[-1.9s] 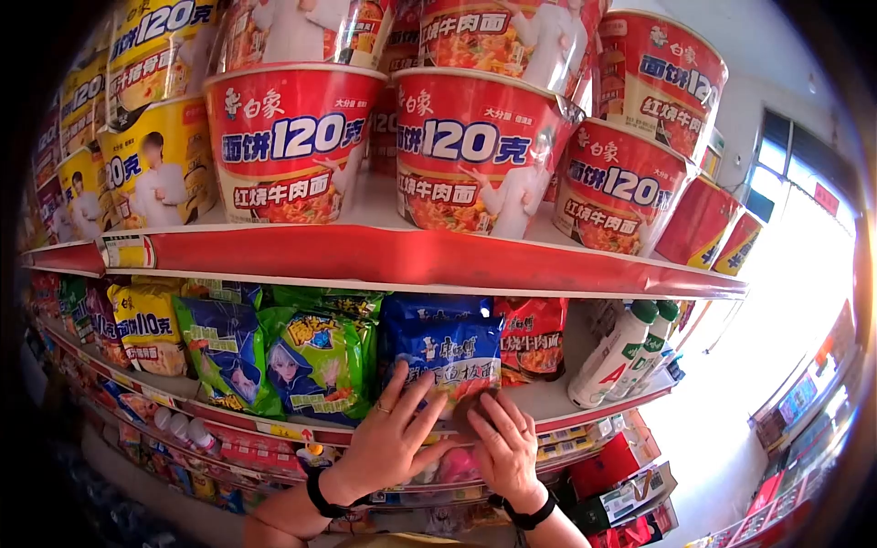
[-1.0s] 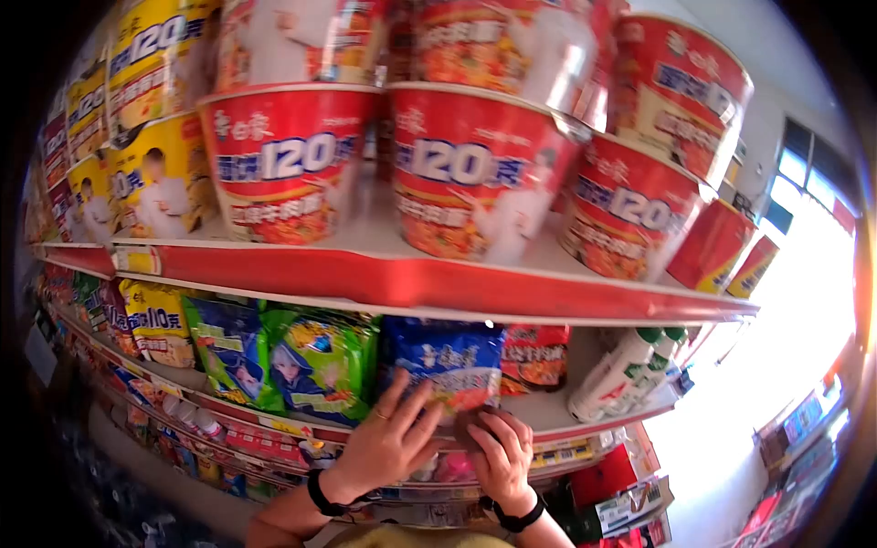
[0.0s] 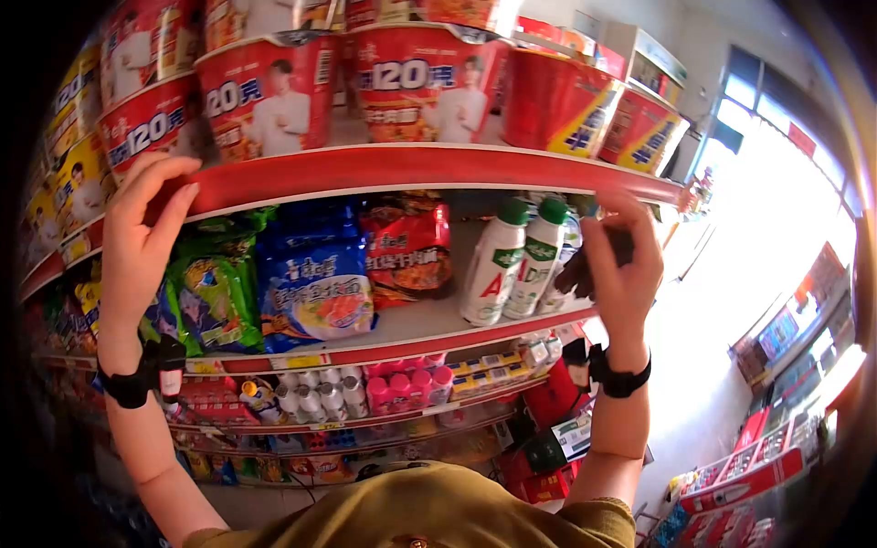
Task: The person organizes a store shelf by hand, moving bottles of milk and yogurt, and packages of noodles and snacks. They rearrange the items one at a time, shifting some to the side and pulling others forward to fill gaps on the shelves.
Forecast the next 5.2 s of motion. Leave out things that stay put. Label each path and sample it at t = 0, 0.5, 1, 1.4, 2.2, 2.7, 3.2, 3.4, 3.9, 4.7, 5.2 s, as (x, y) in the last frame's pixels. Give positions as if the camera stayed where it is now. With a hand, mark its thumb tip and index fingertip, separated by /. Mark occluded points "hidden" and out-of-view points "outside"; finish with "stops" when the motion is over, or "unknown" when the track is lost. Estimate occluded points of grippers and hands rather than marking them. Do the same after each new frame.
brown cleaning cloth: (589, 263) (667, 246) (675, 236) (680, 235) (684, 231) (686, 231) (686, 231) (686, 231) (688, 231) (685, 235) (684, 237)
left hand: (183, 184)/(185, 166) (178, 183)/(174, 181) (179, 183)/(172, 185) (192, 179)/(186, 166) (184, 230)/(170, 186) (194, 233)/(177, 208) (190, 221)/(190, 183) (189, 224)/(192, 183) (201, 229)/(211, 190) (286, 218)/(298, 176) (345, 220)/(356, 172)
right hand: (590, 227)/(603, 204) (680, 194)/(681, 188) (684, 187)/(678, 187) (684, 186)/(678, 187) (690, 186)/(682, 183) (689, 189)/(681, 187) stops

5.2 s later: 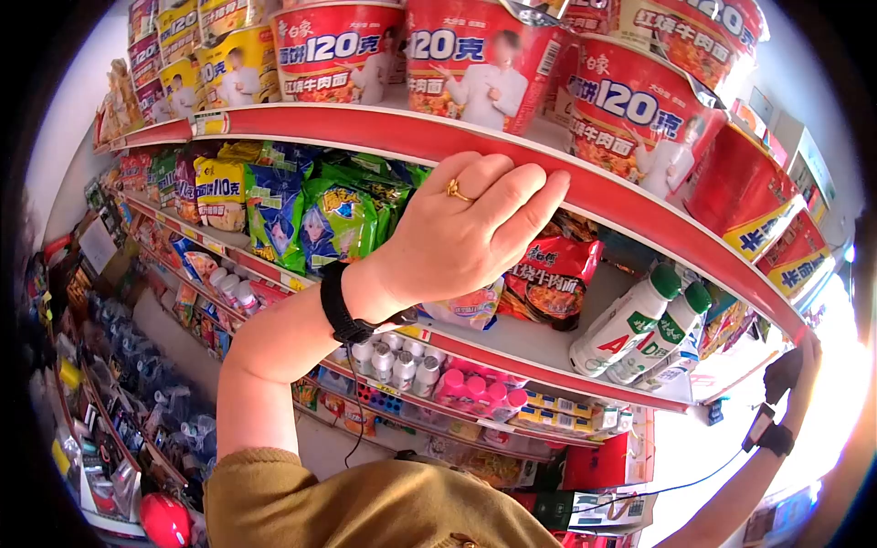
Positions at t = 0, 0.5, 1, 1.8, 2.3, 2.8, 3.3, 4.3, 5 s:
brown cleaning cloth: (782, 374) (780, 389) (758, 368) (751, 364) (740, 374) (738, 385) (582, 472) (523, 495) (523, 489)
left hand: (523, 222)/(557, 182) (559, 225)/(605, 198) (556, 213)/(596, 191) (470, 201)/(504, 172) (343, 164)/(324, 116) (318, 165)/(302, 119) (322, 189)/(304, 143) (459, 443)/(469, 425) (478, 458)/(490, 443)
right hand: (807, 334)/(805, 325) (800, 350)/(804, 339) (769, 349)/(788, 325) (761, 334)/(785, 309) (765, 335)/(788, 311) (759, 338)/(785, 323) (606, 445)/(605, 437) (539, 477)/(536, 471) (527, 481)/(530, 472)

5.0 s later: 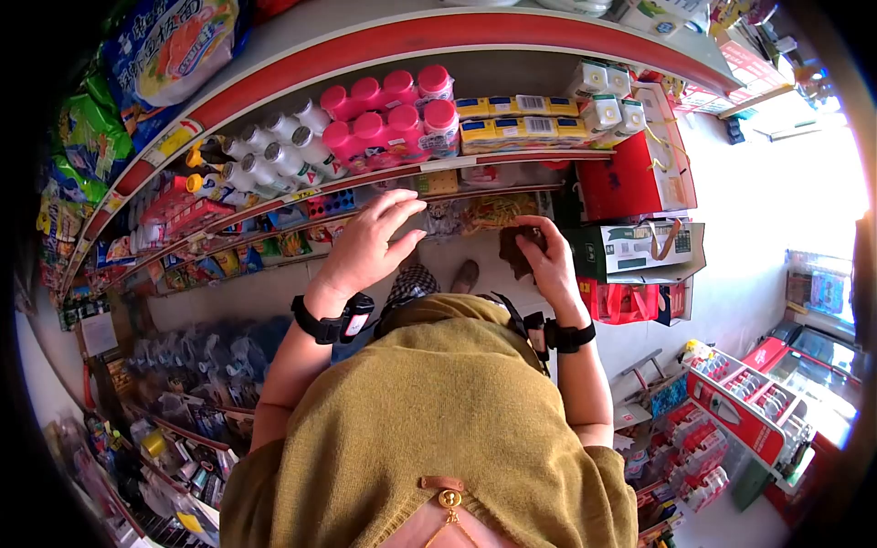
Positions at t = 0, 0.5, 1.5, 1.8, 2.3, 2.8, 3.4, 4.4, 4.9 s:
brown cleaning cloth: (518, 248) (529, 209) (426, 104) stops
white and green carton pack: (614, 115) (614, 115) (614, 108) (665, 113) (701, 151) (696, 135) stops
pair of white and green cartons: (603, 81) (603, 81) (603, 81) (603, 81) (603, 81) (603, 81) (611, 100) (681, 126) (671, 130)
left hand: (418, 231)/(423, 202) (495, 243)/(502, 166) (435, 96)/(435, 77) stops
right hand: (519, 235)/(518, 220) (535, 208)/(539, 170) (589, 116)/(615, 92) (652, 118)/(675, 97) (691, 148)/(705, 137) (672, 107)/(693, 97) (625, 107)/(645, 83) (676, 139)/(697, 124) (666, 155)/(687, 135)

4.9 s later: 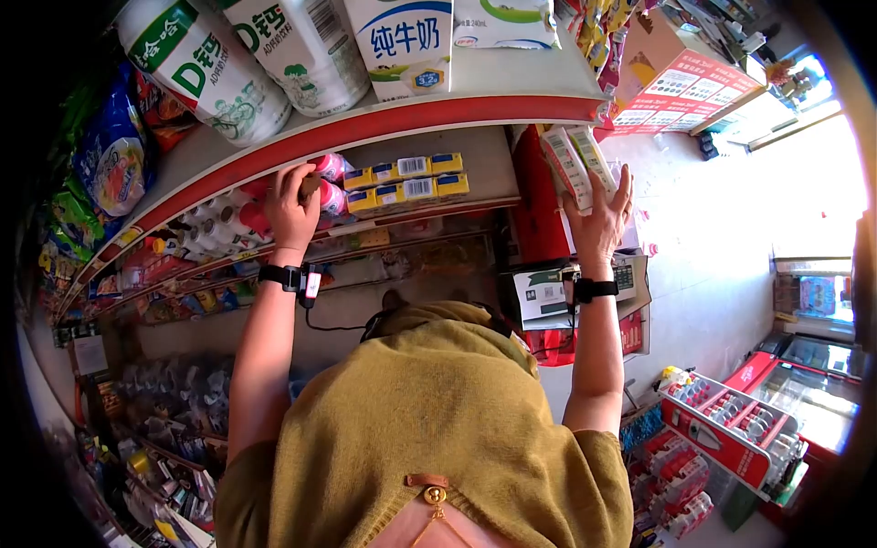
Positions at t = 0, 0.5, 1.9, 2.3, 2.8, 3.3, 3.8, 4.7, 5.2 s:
brown cleaning cloth: (308, 188) (308, 185) (466, 150) (466, 139) (455, 105) (436, 131) (434, 105) (463, 121) (473, 96)
white and green carton pack: (581, 230) (599, 240) (594, 218) hidden hidden hidden hidden hidden hidden
pair of white and green cartons: (578, 164) (566, 239) stops
left hand: (315, 178)/(313, 162) (316, 177)/(313, 163) (419, 197)/(403, 150) (416, 209)/(401, 159) (398, 194)/(397, 166) stops
right hand: (569, 194)/(593, 168) (608, 261)/(621, 235) (483, 153)/(472, 133) (473, 170)/(451, 148) (455, 114)/(441, 96) (456, 145)/(431, 133) (440, 112)/(419, 99) (473, 141)/(453, 121) (468, 101)/(457, 84)

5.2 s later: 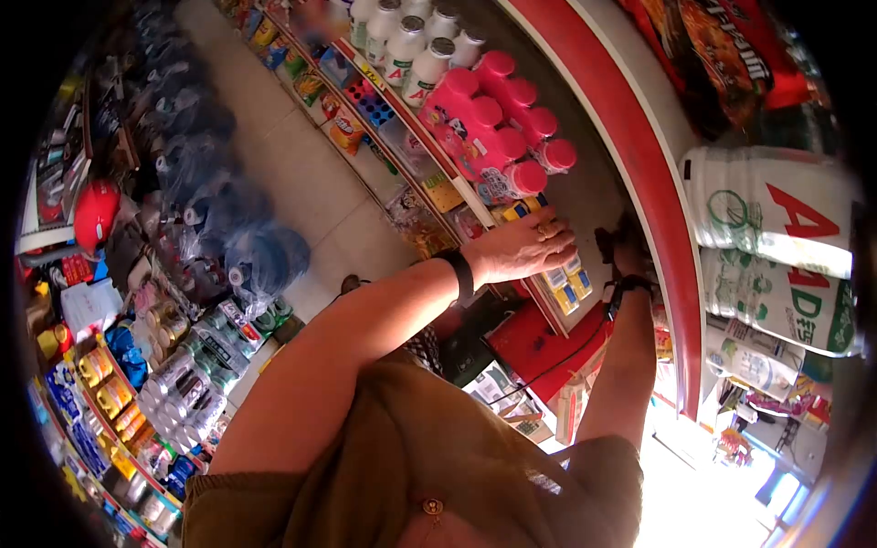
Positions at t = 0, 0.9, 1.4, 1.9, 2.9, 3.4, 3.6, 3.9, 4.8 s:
brown cleaning cloth: (619, 236) (621, 245) (596, 266) (619, 238) (603, 264) (617, 252) (610, 261) (598, 275) (594, 275)
right hand: (614, 234)/(623, 215) (616, 241)/(623, 226) (579, 274)/(581, 254) (603, 233)/(618, 219) (581, 264)/(593, 248) (608, 233)/(618, 223) unknown

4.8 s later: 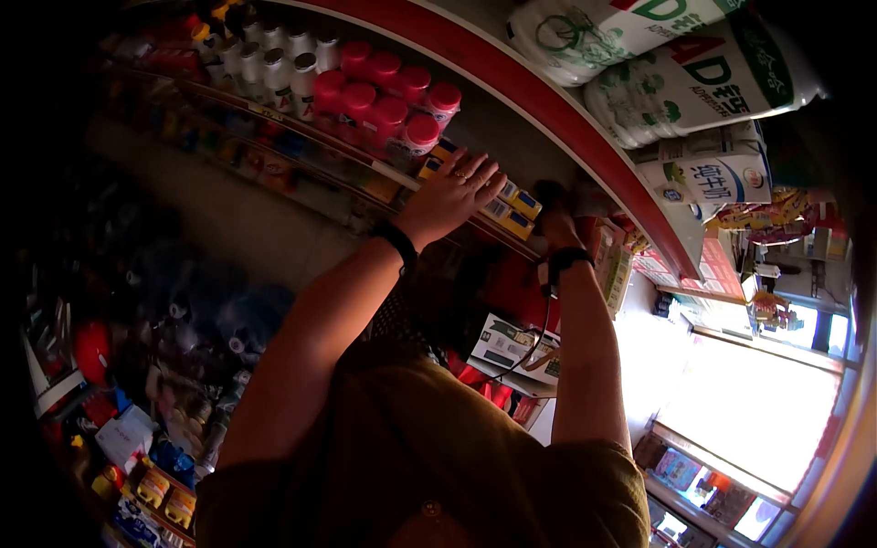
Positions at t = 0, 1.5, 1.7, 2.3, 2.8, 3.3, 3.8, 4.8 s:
brown cleaning cloth: (550, 196) (546, 146) (541, 138) (519, 125) (485, 131) (496, 95) (478, 132) (503, 110)
right hand: (536, 213)/(536, 193) (534, 127)/(532, 110) (527, 133)/(525, 115) (507, 117)/(505, 101) (479, 153)/(471, 133) (478, 96)/(481, 78) (471, 144)/(457, 132) (487, 97)/(492, 84)

